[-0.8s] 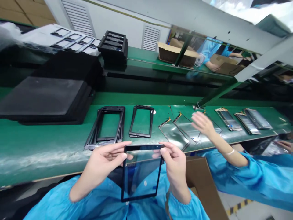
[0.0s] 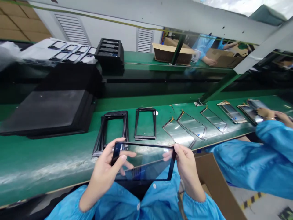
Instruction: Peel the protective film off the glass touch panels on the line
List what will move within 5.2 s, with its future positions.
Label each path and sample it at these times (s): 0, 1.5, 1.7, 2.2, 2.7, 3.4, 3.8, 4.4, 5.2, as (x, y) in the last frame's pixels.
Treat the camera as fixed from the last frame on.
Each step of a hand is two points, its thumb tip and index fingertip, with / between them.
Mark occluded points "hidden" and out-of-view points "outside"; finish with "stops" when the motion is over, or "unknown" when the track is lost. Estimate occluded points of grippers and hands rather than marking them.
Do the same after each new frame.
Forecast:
black-framed glass touch panel: (143, 162) (139, 171) (139, 170) (141, 166) (140, 158) (48, 119) (36, 108) stops
clear glass touch panel with orange ribbon cable: (179, 134) (179, 134) (179, 134) (179, 134) (179, 134) (179, 134) (179, 134) (179, 150) (157, 159)
black plastic bezel frame: (113, 133) (113, 133) (113, 133) (113, 133) (113, 133) (113, 133) (113, 133) (111, 134) (150, 153)
left hand: (128, 150)/(122, 140) (134, 147)/(138, 143) (133, 147)/(138, 143) (132, 150)/(137, 139) (127, 147)/(131, 135) (32, 122)/(17, 105) (3, 105)/outside (106, 118)/(104, 117) (137, 143)/(137, 131)
right hand: (175, 143)/(168, 150) (165, 141)/(155, 147) (163, 142)/(155, 151) (167, 139)/(160, 136) (164, 145)/(164, 141) (170, 135)/(169, 129) (179, 139)/(179, 133) (182, 159)/(177, 150) (165, 154)/(168, 141)

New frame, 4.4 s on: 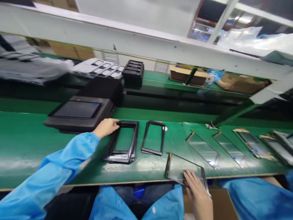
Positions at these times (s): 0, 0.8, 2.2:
clear glass touch panel with orange ribbon cable: (187, 173) (163, 177) (161, 175)
black plastic bezel frame: (123, 141) (159, 167) (160, 173)
left hand: (121, 125)/(120, 123) (148, 154)/(149, 143) (148, 154)/(149, 144)
right hand: (189, 185)/(184, 173) (172, 173)/(176, 160) (170, 173)/(175, 161)

